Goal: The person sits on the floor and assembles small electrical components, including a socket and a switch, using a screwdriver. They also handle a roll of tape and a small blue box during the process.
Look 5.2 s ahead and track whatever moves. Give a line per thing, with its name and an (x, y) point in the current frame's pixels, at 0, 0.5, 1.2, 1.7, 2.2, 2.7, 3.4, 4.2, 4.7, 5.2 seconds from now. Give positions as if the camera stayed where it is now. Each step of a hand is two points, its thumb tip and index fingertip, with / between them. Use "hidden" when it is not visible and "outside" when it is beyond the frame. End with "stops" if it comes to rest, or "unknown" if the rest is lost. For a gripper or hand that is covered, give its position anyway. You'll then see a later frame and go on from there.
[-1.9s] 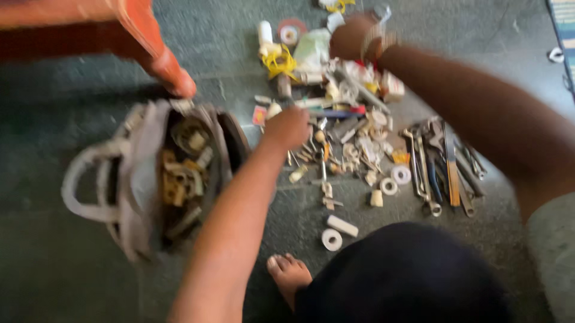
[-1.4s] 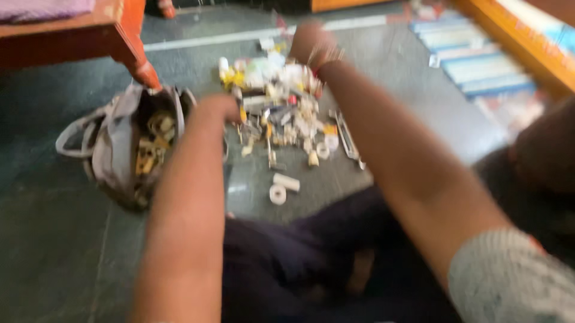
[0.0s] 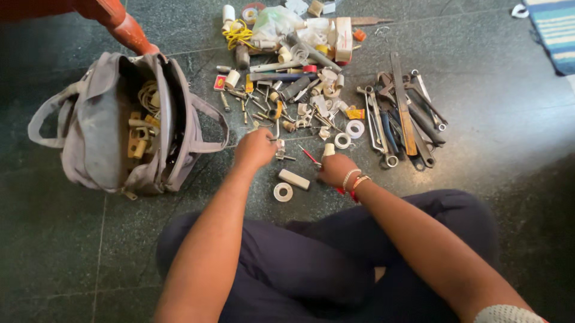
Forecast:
red-handled screwdriver: (323, 170) (321, 141) (307, 144) stops
long steel bolt: (287, 158) (287, 158) (280, 150) (276, 142) (284, 153) (279, 163) (277, 164) (293, 145) (294, 156) (298, 160)
small white and metal socket piece: (280, 145) (280, 145) (271, 146) (271, 141) (270, 140) (270, 134) (271, 135) (270, 146) stops
left hand: (280, 144)/(272, 136) (272, 158)/(273, 148) (275, 151)/(274, 146) (283, 145)/(280, 139) (279, 143)/(278, 138) (276, 135)/(277, 133) (278, 138)/(279, 135) (274, 152)/(269, 145) (275, 158)/(270, 147) (274, 156)/(267, 149)
right hand: (319, 175)/(326, 171) (319, 158)/(329, 155) (315, 155)/(327, 152) (299, 150)/(300, 150) (304, 156)/(302, 149) (297, 163)/(294, 160) (293, 165)/(292, 163) (305, 149)/(306, 143) (304, 157)/(305, 152) (305, 157)/(308, 153)

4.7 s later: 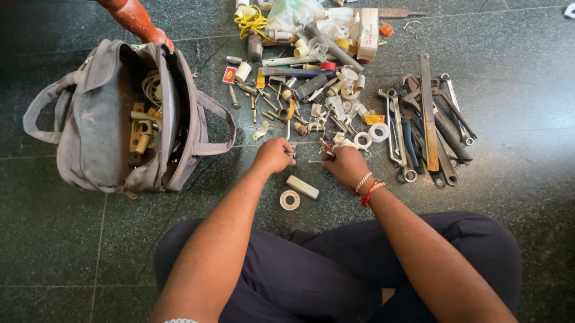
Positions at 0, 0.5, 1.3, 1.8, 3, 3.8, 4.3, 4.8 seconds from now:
small white and metal socket piece: (292, 152) (293, 149) (293, 148) (311, 153) (312, 150) (310, 152) (315, 151) (317, 152)
small metal ring fitting: (293, 161) (293, 161) hidden hidden (309, 166) (311, 164) (313, 161) hidden
left hand: (294, 164)/(289, 152) (294, 162)/(287, 154) (298, 165)/(292, 162) (311, 159)/(305, 150) (309, 157)/(310, 153) (308, 157)/(307, 147) (309, 152)/(312, 147) (315, 159)/(315, 158)
right hand: (324, 164)/(325, 159) (325, 165)/(329, 160) (324, 160)/(330, 154) (320, 155)/(324, 154) (316, 159)/(319, 158) (317, 157)/(316, 157) (320, 153)/(322, 153) (320, 154)/(323, 155)

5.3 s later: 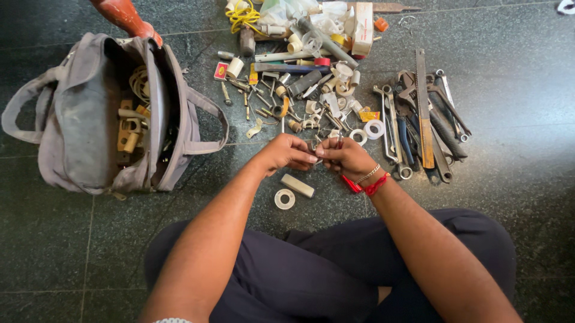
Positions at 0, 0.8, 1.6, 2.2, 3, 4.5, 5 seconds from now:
left hand: (313, 158)/(312, 157) (310, 146)/(309, 146) (310, 150)/(310, 148) (308, 149)/(307, 150) (305, 149)/(310, 144) (308, 149)/(303, 150) (306, 145)/(303, 147)

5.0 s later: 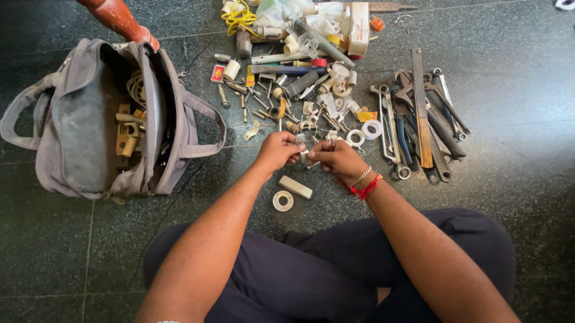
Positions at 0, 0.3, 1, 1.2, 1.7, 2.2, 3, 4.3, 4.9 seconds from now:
left hand: (304, 145)/(301, 147) (302, 145)/(307, 145) (303, 143)/(304, 147) (305, 143)/(303, 150) (308, 146)/(304, 154) (308, 155)/(309, 153) stops

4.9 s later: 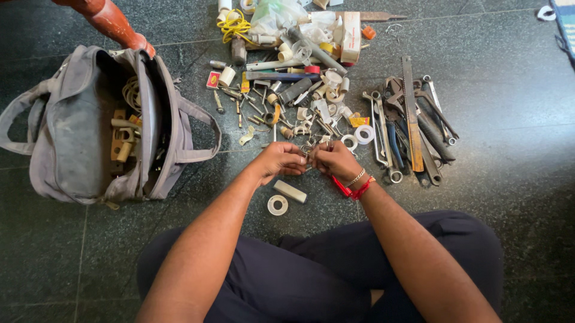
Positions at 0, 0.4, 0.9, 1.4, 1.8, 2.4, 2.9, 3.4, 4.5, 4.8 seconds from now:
small white and metal socket piece: (307, 156) (308, 155) (308, 155) (305, 155) (305, 156) (304, 156) (297, 153) (301, 155) (294, 155) (293, 157)
left hand: (303, 159)/(305, 156) (303, 159)/(305, 156) (303, 159)/(305, 157) (303, 162)/(304, 161) (303, 162)/(304, 162) (303, 164)/(303, 162) (297, 158)/(300, 153) (298, 159)/(299, 154) (290, 161)/(286, 153) (296, 166)/(293, 152)
right hand: (315, 154)/(314, 161) (317, 156)/(314, 161) (314, 155)/(313, 162) (310, 159)/(311, 166) (311, 160)/(310, 166) (312, 163)/(311, 167) (315, 160)/(315, 164) (310, 159)/(312, 163) (312, 161)/(318, 157) (304, 169)/(306, 154)

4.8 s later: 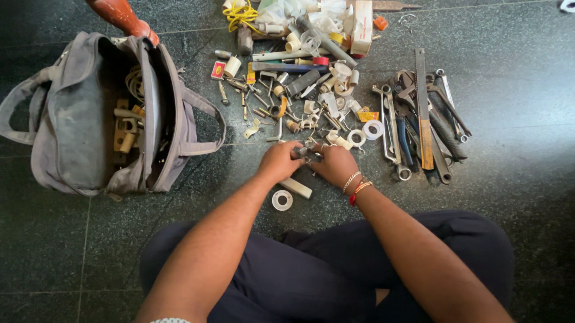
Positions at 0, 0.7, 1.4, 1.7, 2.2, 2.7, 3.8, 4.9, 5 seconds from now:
small white and metal socket piece: (300, 152) (298, 152) (303, 139) (307, 133) (304, 140) (303, 140) (306, 132) (309, 136) (310, 135)
left hand: (303, 161)/(301, 147) (302, 153)/(298, 150) (305, 133)/(301, 133) (307, 133)/(311, 133) (306, 138)/(303, 142) (305, 138)/(301, 143) (297, 125)/(304, 129) (303, 127)/(305, 133) (302, 128)/(305, 133)
right hand: (311, 165)/(314, 149) (315, 149)/(326, 152) (314, 144)/(316, 151) (316, 145)/(317, 146) (311, 147)/(313, 150) (313, 146)/(313, 149) (338, 117)/(328, 127) (318, 148)/(313, 145) (320, 143)/(315, 141)

